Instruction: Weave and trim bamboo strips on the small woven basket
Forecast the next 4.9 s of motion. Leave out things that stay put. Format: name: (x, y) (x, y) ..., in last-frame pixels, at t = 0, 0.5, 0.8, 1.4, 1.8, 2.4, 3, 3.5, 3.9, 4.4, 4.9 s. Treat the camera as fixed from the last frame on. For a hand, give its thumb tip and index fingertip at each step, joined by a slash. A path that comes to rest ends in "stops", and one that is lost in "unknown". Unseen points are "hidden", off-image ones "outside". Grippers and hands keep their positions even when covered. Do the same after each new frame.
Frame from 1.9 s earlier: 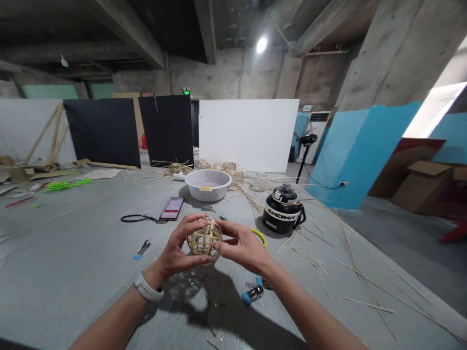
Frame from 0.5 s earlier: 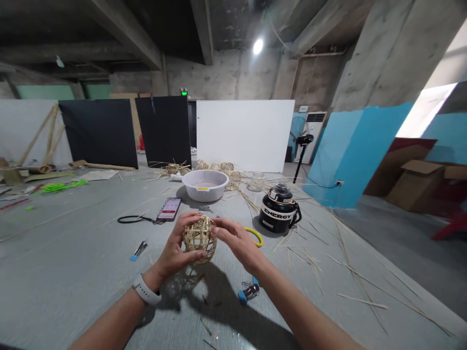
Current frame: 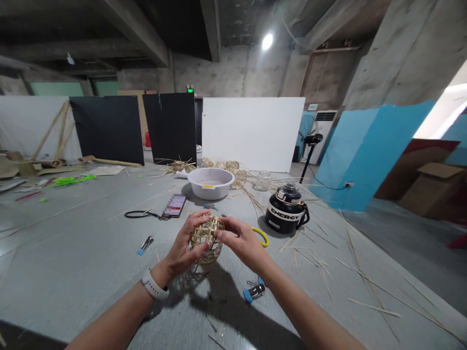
small woven bamboo basket: (207, 239) (205, 239) (206, 240) (203, 240) (203, 241) (203, 241) (206, 233) (208, 234) (209, 232) (208, 223) (210, 220)
left hand: (209, 243)/(210, 220) (212, 246)/(211, 222) (209, 242)/(213, 225) (206, 248)/(215, 226) (206, 249)/(215, 230) (206, 247)/(215, 224) (211, 250)/(210, 218) (211, 250)/(211, 221) (210, 250)/(210, 222) (205, 242)/(199, 214) (208, 235)/(200, 215)
right hand: (216, 233)/(210, 224) (216, 237)/(207, 225) (217, 238)/(207, 225) (211, 247)/(203, 223) (211, 248)/(203, 224) (212, 246)/(202, 225) (213, 242)/(209, 224) (209, 250)/(203, 227) (210, 250)/(202, 225) (219, 221)/(221, 207) (212, 229)/(228, 201)

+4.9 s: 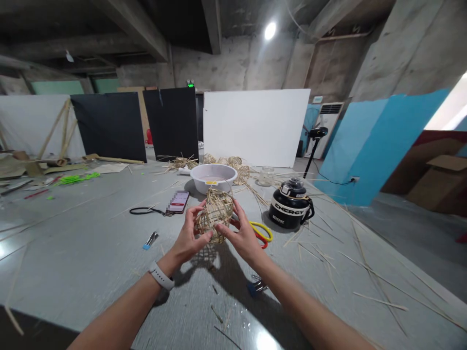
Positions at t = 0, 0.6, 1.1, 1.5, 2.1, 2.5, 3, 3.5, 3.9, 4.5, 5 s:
small woven bamboo basket: (214, 216) (213, 215) (214, 214) (215, 213) (217, 211) (214, 209) (213, 210) (212, 208) (225, 210) (217, 217) (211, 220)
left hand: (212, 231)/(204, 211) (211, 231)/(202, 214) (212, 229)/(200, 217) (210, 229)/(207, 223) (208, 227)/(206, 224) (207, 223)/(207, 223) (208, 230)/(199, 226) (210, 231)/(199, 214) (217, 232)/(204, 207) (216, 237)/(210, 212) (196, 215)/(200, 199)
right hand: (217, 224)/(232, 197) (216, 224)/(232, 196) (216, 225)/(233, 195) (218, 223)/(232, 195) (218, 221)/(235, 193) (218, 225)/(226, 202) (215, 225)/(222, 203) (219, 222)/(227, 198) (224, 216)/(225, 208) (215, 228)/(220, 205) (214, 240)/(218, 208)

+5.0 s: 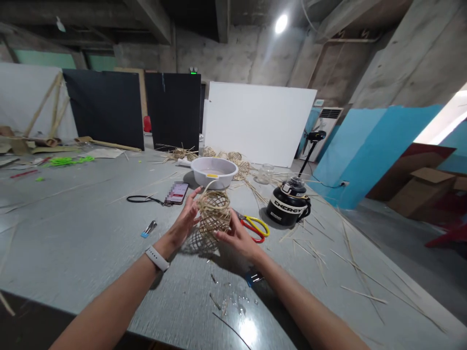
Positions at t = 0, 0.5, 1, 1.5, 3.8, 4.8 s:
small woven bamboo basket: (215, 213) (213, 224) (214, 225) (216, 226) (224, 227) (221, 229)
left hand: (201, 206)/(203, 191) (216, 209)/(211, 199) (221, 214)/(214, 200) (222, 218)/(215, 204) unknown
right hand: (216, 232)/(221, 201) (227, 211)/(218, 200) (227, 208)/(226, 199) (226, 209)/(225, 201) (237, 201)/(224, 205) (231, 210)/(228, 201)

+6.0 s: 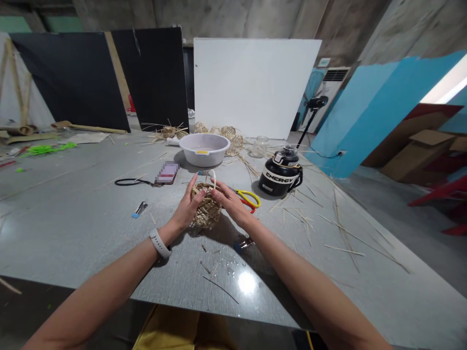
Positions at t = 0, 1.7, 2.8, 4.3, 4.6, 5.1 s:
small woven bamboo basket: (207, 206) (208, 190) (207, 184) (201, 187) (196, 184) (210, 192)
left hand: (204, 189)/(198, 174) (186, 179)/(206, 178) (201, 188)/(198, 175) (202, 189)/(198, 177) (206, 197)/(185, 171) (215, 218)/(203, 177)
right hand: (210, 189)/(207, 178) (202, 211)/(223, 167) (216, 192)/(218, 172) (208, 199)/(211, 180) (210, 198)/(216, 172) (216, 196)/(218, 172)

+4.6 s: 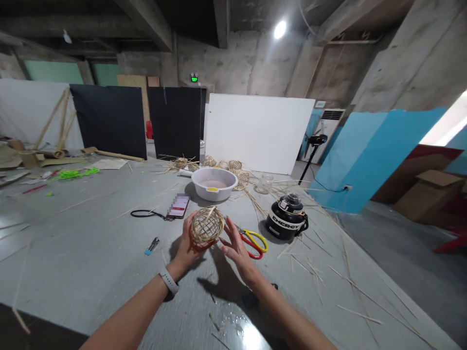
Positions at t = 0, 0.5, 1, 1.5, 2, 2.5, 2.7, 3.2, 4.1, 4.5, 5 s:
small woven bamboo basket: (207, 227) (219, 237) (218, 240) (219, 238) (230, 208) (255, 166) (263, 164) (235, 169) (212, 225) (217, 226) (214, 235)
left hand: (215, 242)/(197, 214) (222, 265)/(213, 219) (223, 265)/(212, 226) (223, 265)/(212, 225) (197, 223)/(207, 229) (195, 223)/(203, 227) (196, 224)/(204, 228) (199, 225)/(207, 229) (191, 219)/(210, 220) (209, 229)/(214, 224) (217, 243)/(210, 225)
right hand: (220, 247)/(225, 217) (226, 245)/(226, 217) (225, 229)/(226, 213) (232, 217)/(225, 219) (231, 179)/(234, 186) (261, 139)/(265, 138) (266, 128)/(272, 127) (240, 135)/(246, 138) (228, 207)/(235, 219) (233, 201)/(234, 212) (232, 210)/(233, 204)

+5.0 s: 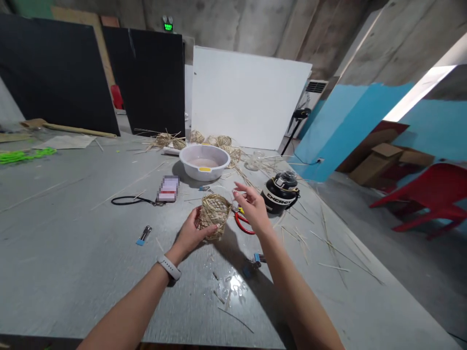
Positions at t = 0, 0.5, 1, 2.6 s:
left hand: (217, 226)/(207, 208) (206, 212)/(206, 205) (207, 214)/(204, 206) (205, 218)/(202, 208)
right hand: (233, 193)/(232, 185) (220, 213)/(215, 204) (219, 214)/(214, 201) (213, 223)/(221, 200)

